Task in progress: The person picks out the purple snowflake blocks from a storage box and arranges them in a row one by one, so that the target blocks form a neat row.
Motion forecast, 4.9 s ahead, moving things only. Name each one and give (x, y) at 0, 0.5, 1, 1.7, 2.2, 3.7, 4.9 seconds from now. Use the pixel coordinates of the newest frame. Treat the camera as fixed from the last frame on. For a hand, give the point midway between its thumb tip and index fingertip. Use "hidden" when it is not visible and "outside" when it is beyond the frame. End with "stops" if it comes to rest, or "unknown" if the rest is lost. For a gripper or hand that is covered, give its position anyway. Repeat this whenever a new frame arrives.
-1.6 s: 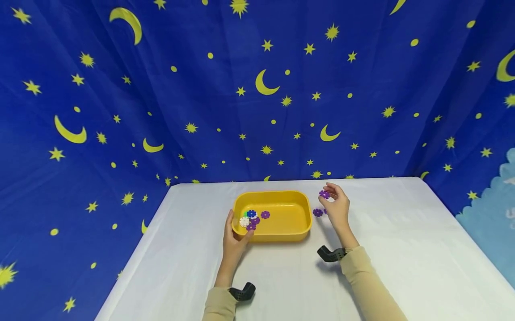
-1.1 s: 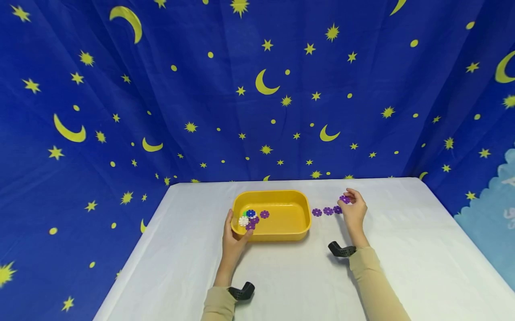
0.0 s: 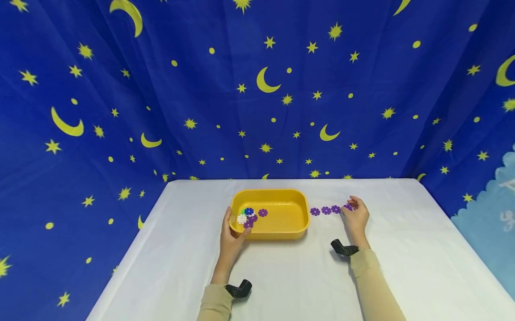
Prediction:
right hand: (346, 203) (349, 201) (342, 194) (300, 188) (277, 191) (257, 205) (255, 211)

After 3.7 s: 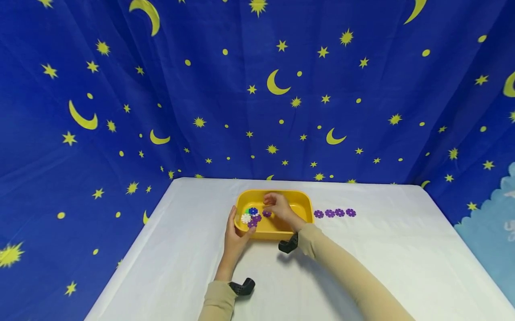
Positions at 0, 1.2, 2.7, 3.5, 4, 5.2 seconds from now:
purple snowflake block: (266, 213) (266, 214) (269, 203) (295, 195) (317, 195) (361, 207)
right hand: (262, 205) (260, 211) (268, 197) (296, 190) (319, 189) (363, 201)

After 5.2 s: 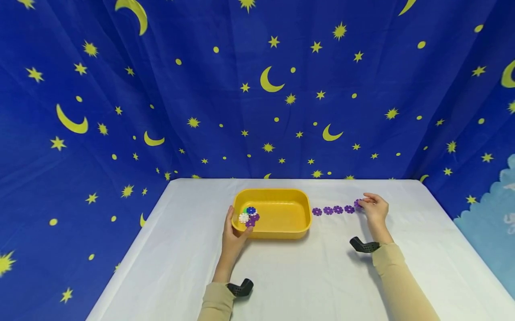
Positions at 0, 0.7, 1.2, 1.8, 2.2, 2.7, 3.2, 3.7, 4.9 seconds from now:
right hand: (361, 198) (362, 203) (362, 202) (345, 194) (331, 193) (308, 191) (290, 191) (270, 198) (244, 218)

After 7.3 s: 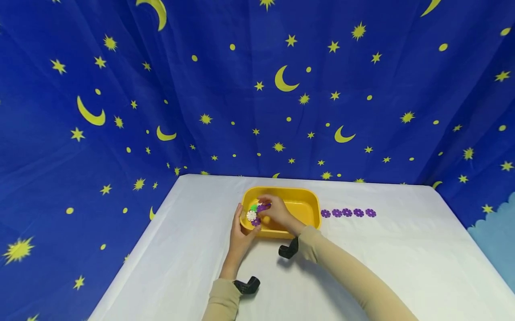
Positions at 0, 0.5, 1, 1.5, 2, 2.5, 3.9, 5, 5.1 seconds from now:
purple snowflake block: (263, 208) (267, 202) (283, 201) (297, 197) (325, 192) (345, 195) (378, 207) (380, 212) (380, 211)
right hand: (256, 206) (263, 200) (278, 198) (293, 195) (322, 189) (341, 192) (377, 204) (385, 205) (383, 204)

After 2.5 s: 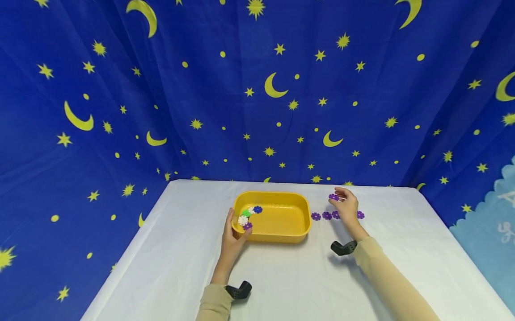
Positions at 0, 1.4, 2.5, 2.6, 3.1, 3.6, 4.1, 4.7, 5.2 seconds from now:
purple snowflake block: (334, 197) (366, 209) (368, 213) stops
right hand: (331, 194) (365, 205) (372, 206) (370, 205) (352, 199) (333, 195) (312, 193) (281, 198) (259, 206)

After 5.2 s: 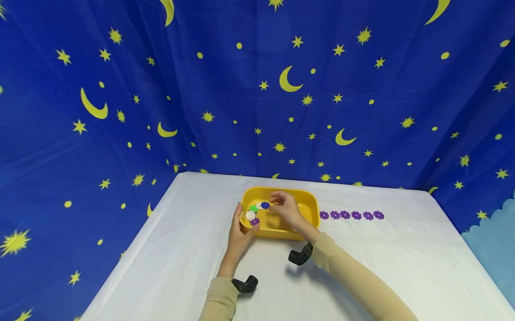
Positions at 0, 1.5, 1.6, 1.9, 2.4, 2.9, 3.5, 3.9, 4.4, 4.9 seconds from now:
purple snowflake block: (255, 221) hidden hidden hidden (264, 218) (271, 214) (272, 210) (284, 202) (311, 193) (347, 193)
right hand: (268, 202) (248, 218) (248, 218) (248, 216) (256, 215) (264, 212) (270, 201) (282, 195) (311, 185) (350, 188)

